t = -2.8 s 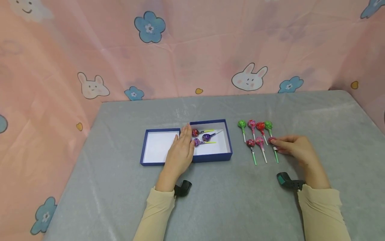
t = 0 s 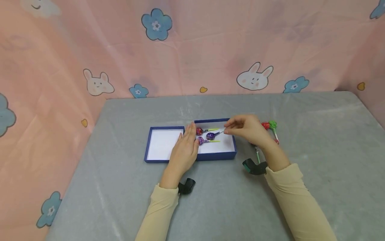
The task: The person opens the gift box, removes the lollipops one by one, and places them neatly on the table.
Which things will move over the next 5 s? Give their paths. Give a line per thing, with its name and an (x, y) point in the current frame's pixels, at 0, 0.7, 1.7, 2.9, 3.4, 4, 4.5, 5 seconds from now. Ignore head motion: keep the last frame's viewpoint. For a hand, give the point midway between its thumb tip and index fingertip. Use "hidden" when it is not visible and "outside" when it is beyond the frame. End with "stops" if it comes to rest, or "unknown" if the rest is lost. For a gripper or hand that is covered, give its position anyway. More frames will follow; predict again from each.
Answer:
dark purple lollipop with white stick: (212, 135) (212, 135) (210, 136) (219, 131) (232, 124) (267, 112) (286, 117) (284, 125)
right hand: (230, 130) (214, 135) (215, 136) (224, 131) (236, 125) (272, 112) (290, 115) (290, 122)

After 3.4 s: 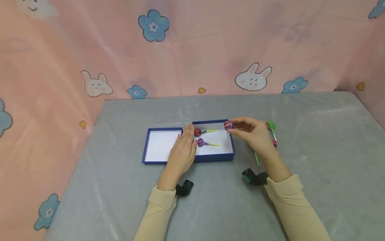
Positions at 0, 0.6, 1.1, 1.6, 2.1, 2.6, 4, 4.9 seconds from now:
dark purple lollipop with white stick: (229, 125) (264, 113) (283, 118) (283, 126) (285, 126) (284, 127) (280, 128) (280, 129)
right hand: (234, 126) (269, 113) (288, 116) (289, 123) (290, 122) (286, 123) (284, 126) (222, 134)

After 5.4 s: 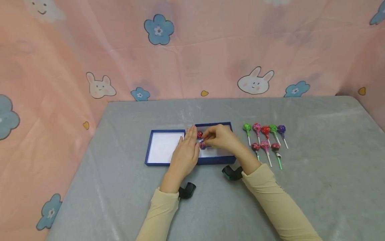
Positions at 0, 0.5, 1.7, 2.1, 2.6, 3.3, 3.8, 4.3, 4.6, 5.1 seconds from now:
light purple lollipop with yellow stick: (204, 145) (204, 144) (205, 138) (213, 136) (240, 134) (285, 137) (290, 140) (289, 148) (288, 149) (285, 151)
right hand: (209, 140) (208, 143) (210, 138) (219, 136) (245, 135) (288, 135) (294, 138) (291, 146) (290, 148) (290, 150)

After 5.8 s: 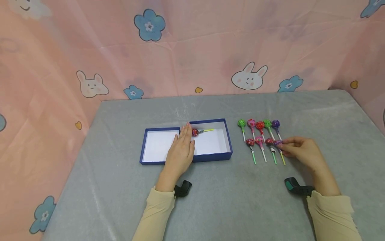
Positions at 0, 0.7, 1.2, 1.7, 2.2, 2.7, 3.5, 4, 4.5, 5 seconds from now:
red lollipop with yellow stick: (198, 132) (198, 132) (198, 132) (198, 132) (196, 133) (199, 140) (201, 132) (212, 129) (246, 124) (277, 122)
right hand: (284, 144) (282, 137) (239, 131) (210, 129) (202, 132) (203, 140) (206, 134) (216, 131) (249, 125) (279, 121)

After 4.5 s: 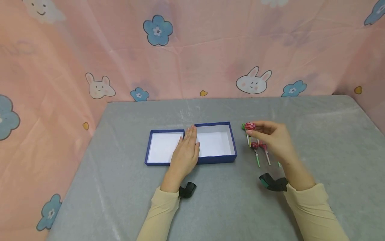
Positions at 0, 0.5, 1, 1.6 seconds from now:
red lollipop with yellow stick: (250, 127) (281, 126) (293, 127) (289, 130)
right hand: (253, 128) (283, 125) (293, 124) (291, 128)

